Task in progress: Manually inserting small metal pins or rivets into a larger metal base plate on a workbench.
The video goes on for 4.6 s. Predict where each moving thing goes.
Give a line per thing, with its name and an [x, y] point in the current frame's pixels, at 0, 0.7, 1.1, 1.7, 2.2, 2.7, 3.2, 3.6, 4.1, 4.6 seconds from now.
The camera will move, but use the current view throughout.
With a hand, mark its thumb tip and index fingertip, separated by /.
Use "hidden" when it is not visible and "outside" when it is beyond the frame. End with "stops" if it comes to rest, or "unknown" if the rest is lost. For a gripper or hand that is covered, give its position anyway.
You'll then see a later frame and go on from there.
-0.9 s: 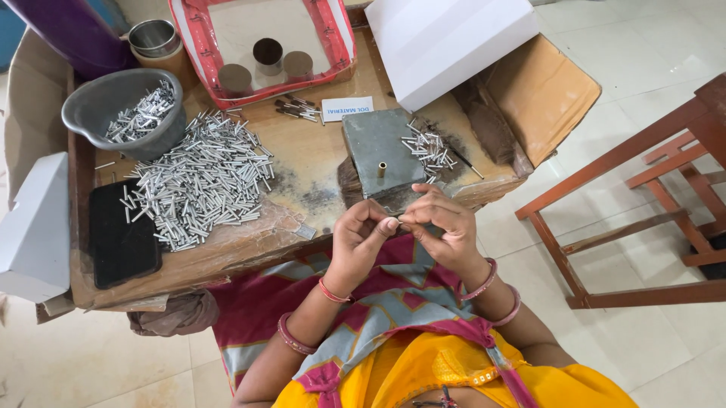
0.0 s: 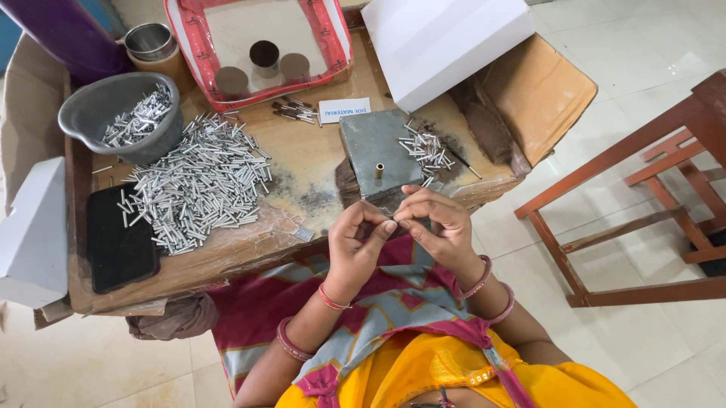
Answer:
small silver metal pin: [392, 219] [419, 164] hidden hidden hidden hidden hidden hidden hidden hidden
small tuft of brown bristles: hidden hidden hidden hidden [346, 198] [360, 204] [375, 211] [387, 216] [376, 218] [400, 216]
left hand: [392, 223]/[384, 227] [347, 177]/[338, 170] [347, 168]/[339, 161] [314, 157]/[327, 155] [343, 203]/[341, 193] [345, 197]/[345, 193] [343, 205]/[331, 171] [380, 228]/[386, 212] [375, 220]/[372, 224] [352, 211]/[340, 165]
right hand: [403, 226]/[402, 219] [410, 172]/[410, 164] [374, 175]/[369, 162] [352, 195]/[352, 185] [353, 199]/[354, 188] [376, 222]/[378, 215] [377, 229]/[377, 221] [392, 220]/[392, 221] [385, 227]/[382, 215] [399, 209]/[400, 211]

